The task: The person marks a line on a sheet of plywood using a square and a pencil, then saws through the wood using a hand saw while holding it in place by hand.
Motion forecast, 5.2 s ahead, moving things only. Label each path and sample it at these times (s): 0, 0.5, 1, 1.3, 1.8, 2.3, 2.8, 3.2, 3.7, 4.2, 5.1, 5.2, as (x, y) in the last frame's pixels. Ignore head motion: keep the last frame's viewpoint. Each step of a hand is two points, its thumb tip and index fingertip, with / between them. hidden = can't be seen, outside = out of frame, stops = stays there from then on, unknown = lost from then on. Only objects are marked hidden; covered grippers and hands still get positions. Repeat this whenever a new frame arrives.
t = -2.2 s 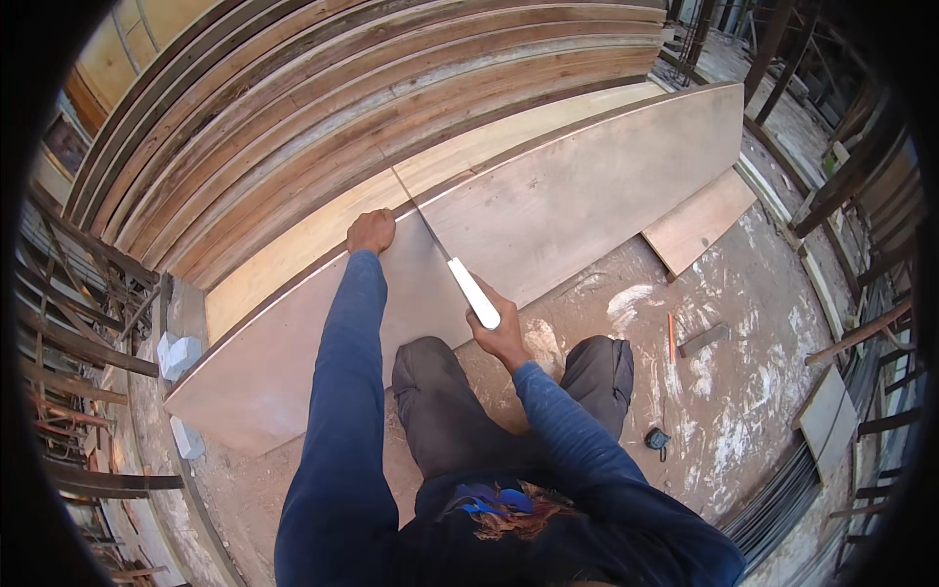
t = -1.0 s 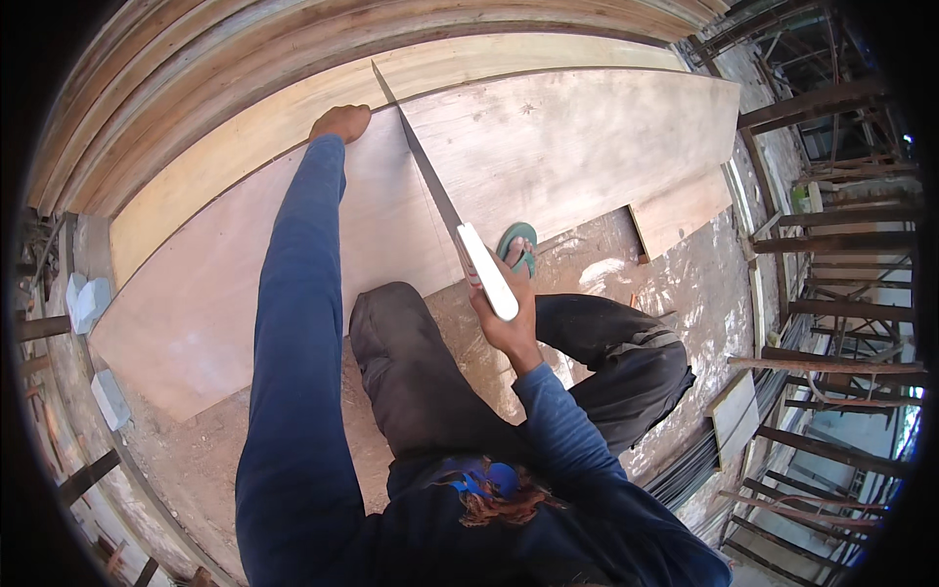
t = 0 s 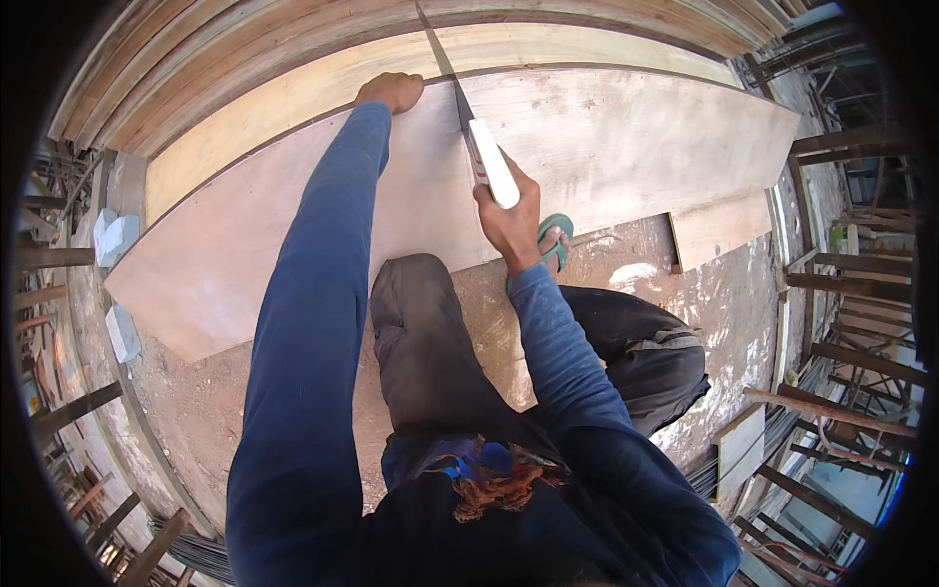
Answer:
hand saw with white handle: (469, 125) (484, 180) (497, 245) (472, 183) (462, 143) (538, 248) (480, 210) (490, 253) (474, 187) (457, 141) (496, 254) (473, 190)
right hand: (484, 206)/(489, 165) (514, 267)/(520, 230) (530, 329)/(540, 288) (502, 264)/(509, 224) (489, 221)/(495, 185) (584, 339)/(587, 310) (508, 295)/(520, 256) (513, 334)/(522, 295) (491, 258)/(499, 220) (480, 214)/(489, 179) (527, 332)/(534, 293) (502, 263)/(507, 226)

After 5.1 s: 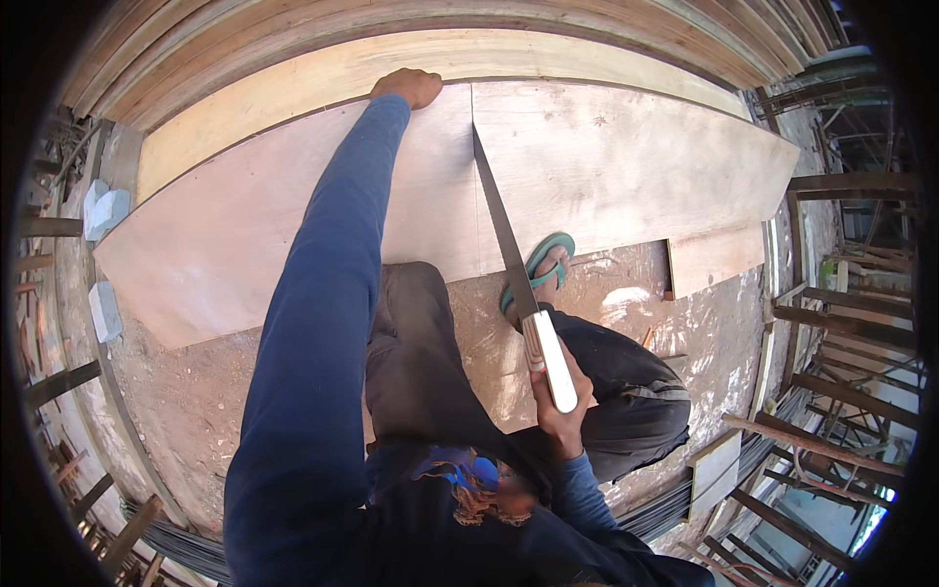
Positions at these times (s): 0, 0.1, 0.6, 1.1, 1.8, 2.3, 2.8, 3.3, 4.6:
hand saw with white handle: (516, 271) (502, 202) (517, 284) (516, 302) (498, 171) (521, 311) (516, 313) (508, 288) (515, 292)
right hand: (537, 355)/(549, 317) (520, 282)/(531, 245) (541, 382)/(554, 345) (544, 403)/(556, 365) (521, 249)/(531, 214) (545, 422)/(559, 388) (534, 420)/(547, 388) (524, 388)/(536, 353) (539, 388)/(551, 351)

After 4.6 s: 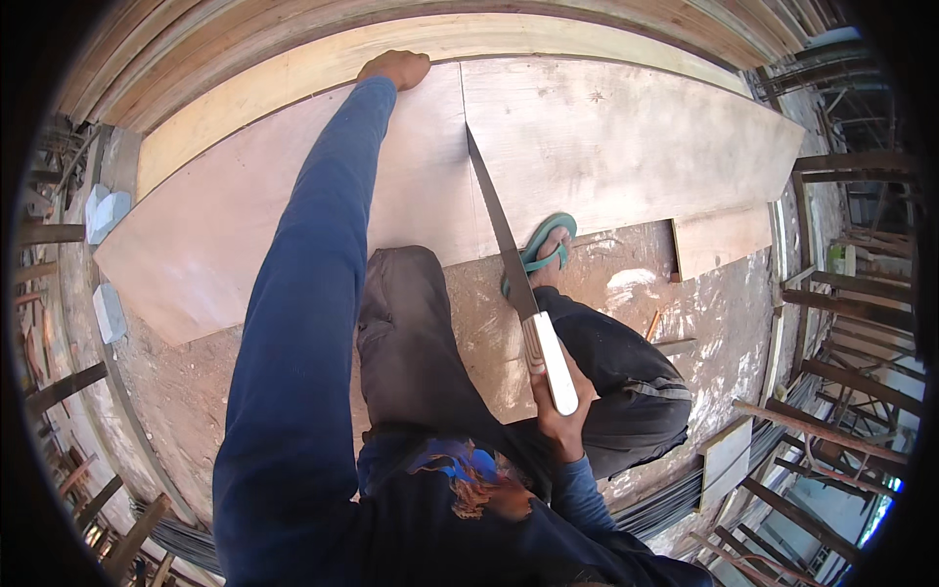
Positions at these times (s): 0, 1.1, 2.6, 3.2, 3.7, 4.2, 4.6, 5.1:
hand saw with white handle: (515, 271) (518, 303) (488, 177) (513, 246) (514, 258) (507, 237) (514, 233) (512, 247)
long pinkish plywood sheet: (455, 161) (459, 163) (510, 141) (511, 195) (493, 202) (489, 185) (491, 174) (506, 181)
left hand: (422, 58)/(411, 63) (427, 56)/(415, 64) (433, 66)/(422, 71) (435, 109)/(412, 120) (440, 102)/(417, 107) (456, 83)/(428, 94) (461, 68)/(436, 81) (459, 81)/(419, 88)
right hand: (541, 372)/(553, 333) (537, 416)/(554, 383) (486, 252)/(509, 214) (507, 331)/(529, 284) (522, 333)/(536, 288) (522, 319)/(535, 272) (514, 300)/(537, 260) (502, 337)/(527, 291)

